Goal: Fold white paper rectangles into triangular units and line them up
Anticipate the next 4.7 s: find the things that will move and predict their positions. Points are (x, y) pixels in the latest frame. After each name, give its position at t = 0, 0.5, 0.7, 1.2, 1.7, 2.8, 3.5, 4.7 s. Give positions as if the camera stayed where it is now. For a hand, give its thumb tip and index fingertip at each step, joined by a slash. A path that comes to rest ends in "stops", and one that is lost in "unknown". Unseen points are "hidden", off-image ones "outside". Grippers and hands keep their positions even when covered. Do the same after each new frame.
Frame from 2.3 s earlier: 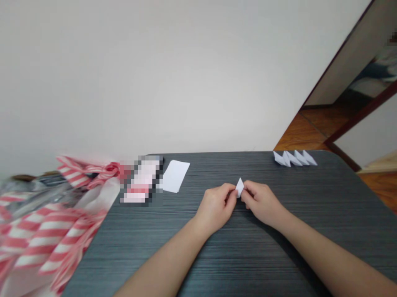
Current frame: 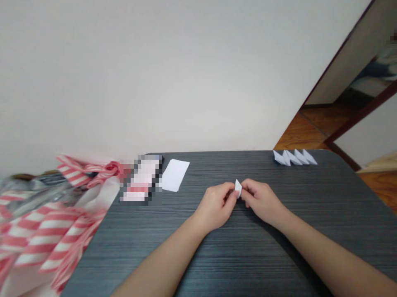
folded white paper triangular unit: (238, 188) (239, 185) (240, 188) (237, 182) (237, 183) (239, 177) (337, 149) (323, 155)
left hand: (238, 192)/(238, 199) (236, 191)/(239, 193) (238, 194)/(242, 192) (233, 189)/(234, 183) (228, 183)/(230, 185) (228, 177)/(228, 177) (239, 185)/(235, 191) (240, 185)/(236, 191)
right hand: (241, 191)/(244, 199) (243, 188)/(238, 186) (250, 183)/(243, 182) (249, 183)/(245, 186) (249, 185)/(244, 188) (251, 181)/(247, 183) (347, 156)/(340, 156) (329, 163)/(323, 159)

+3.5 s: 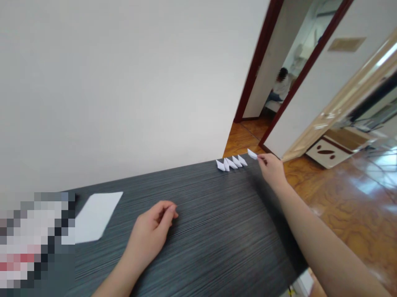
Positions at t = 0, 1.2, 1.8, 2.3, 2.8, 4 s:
folded white paper triangular unit: (252, 154) (247, 160) (245, 163) stops
white rectangular paper sheet: (95, 217) (95, 217) (95, 217) (95, 217) (99, 211) (102, 211)
left hand: (177, 207)/(176, 214) (178, 207)/(177, 214) (173, 212)/(175, 218) (165, 226)/(171, 223) (108, 223)/(98, 222) (87, 228)/(93, 223)
right hand: (259, 159)/(256, 159) (252, 165)/(249, 162) (201, 205)/(204, 204) (195, 209)/(196, 208) stops

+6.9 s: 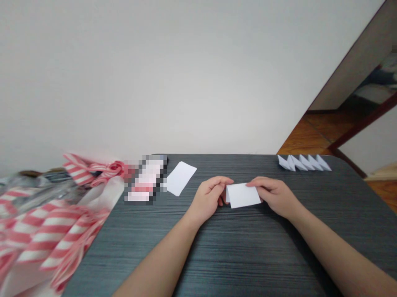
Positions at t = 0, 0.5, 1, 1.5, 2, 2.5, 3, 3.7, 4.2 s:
white rectangular paper sheet: (243, 195) (240, 195) (239, 197) stops
left hand: (226, 183)/(234, 184) (232, 188)/(233, 187) (231, 188)/(231, 194) (229, 186)/(230, 194) (234, 189)/(236, 195) (232, 189)/(232, 199) (236, 193)/(236, 202) (234, 192)/(235, 200) (233, 190)/(233, 199)
right hand: (254, 189)/(246, 190) (253, 188)/(243, 181) (247, 192)/(244, 196) (241, 192)/(238, 193) (241, 191)/(238, 195) (241, 192)/(239, 196) (240, 195)/(239, 201) (242, 192)/(240, 200) (245, 189)/(246, 200)

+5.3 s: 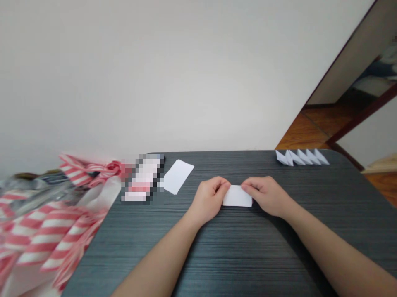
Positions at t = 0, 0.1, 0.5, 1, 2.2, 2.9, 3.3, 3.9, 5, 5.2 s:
white rectangular paper sheet: (237, 196) (237, 196) (237, 194) (241, 194) (238, 192) (238, 187) (237, 187) (239, 187) stops
left hand: (229, 185)/(229, 194) (227, 184)/(228, 193) (228, 184)/(228, 193) (231, 191)/(231, 201) (233, 189)/(233, 183) (232, 187)/(233, 187) (232, 187)/(237, 184) (233, 185)/(239, 183) (232, 187)/(235, 197) (232, 188)/(235, 197)
right hand: (243, 187)/(243, 196) (243, 187)/(243, 196) (245, 184)/(248, 196) (244, 184)/(243, 187) (246, 187)/(236, 187) (248, 186)/(237, 185) (246, 187)/(235, 180) stops

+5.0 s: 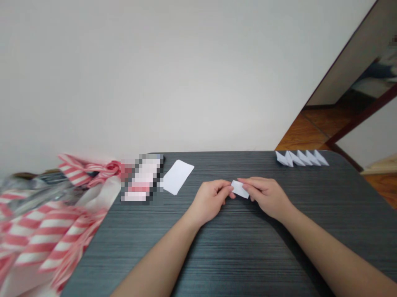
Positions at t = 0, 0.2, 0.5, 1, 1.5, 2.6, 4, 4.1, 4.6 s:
white rectangular paper sheet: (240, 190) (240, 190) (241, 190) (241, 193) (243, 196) (241, 203) (242, 200) (241, 199) (240, 194)
left hand: (233, 188)/(235, 197) (232, 188)/(235, 198) (232, 189)/(235, 199) (233, 193)/(237, 203) (234, 194)/(237, 205) (234, 197)/(236, 203) (234, 192)/(234, 203) stops
right hand: (244, 186)/(234, 183) (243, 186)/(235, 184) (243, 186)/(235, 185) (241, 188)/(235, 191) (240, 188)/(237, 194) (244, 191)/(244, 196) (242, 190)/(242, 196) (242, 190)/(243, 199) (243, 189)/(249, 200)

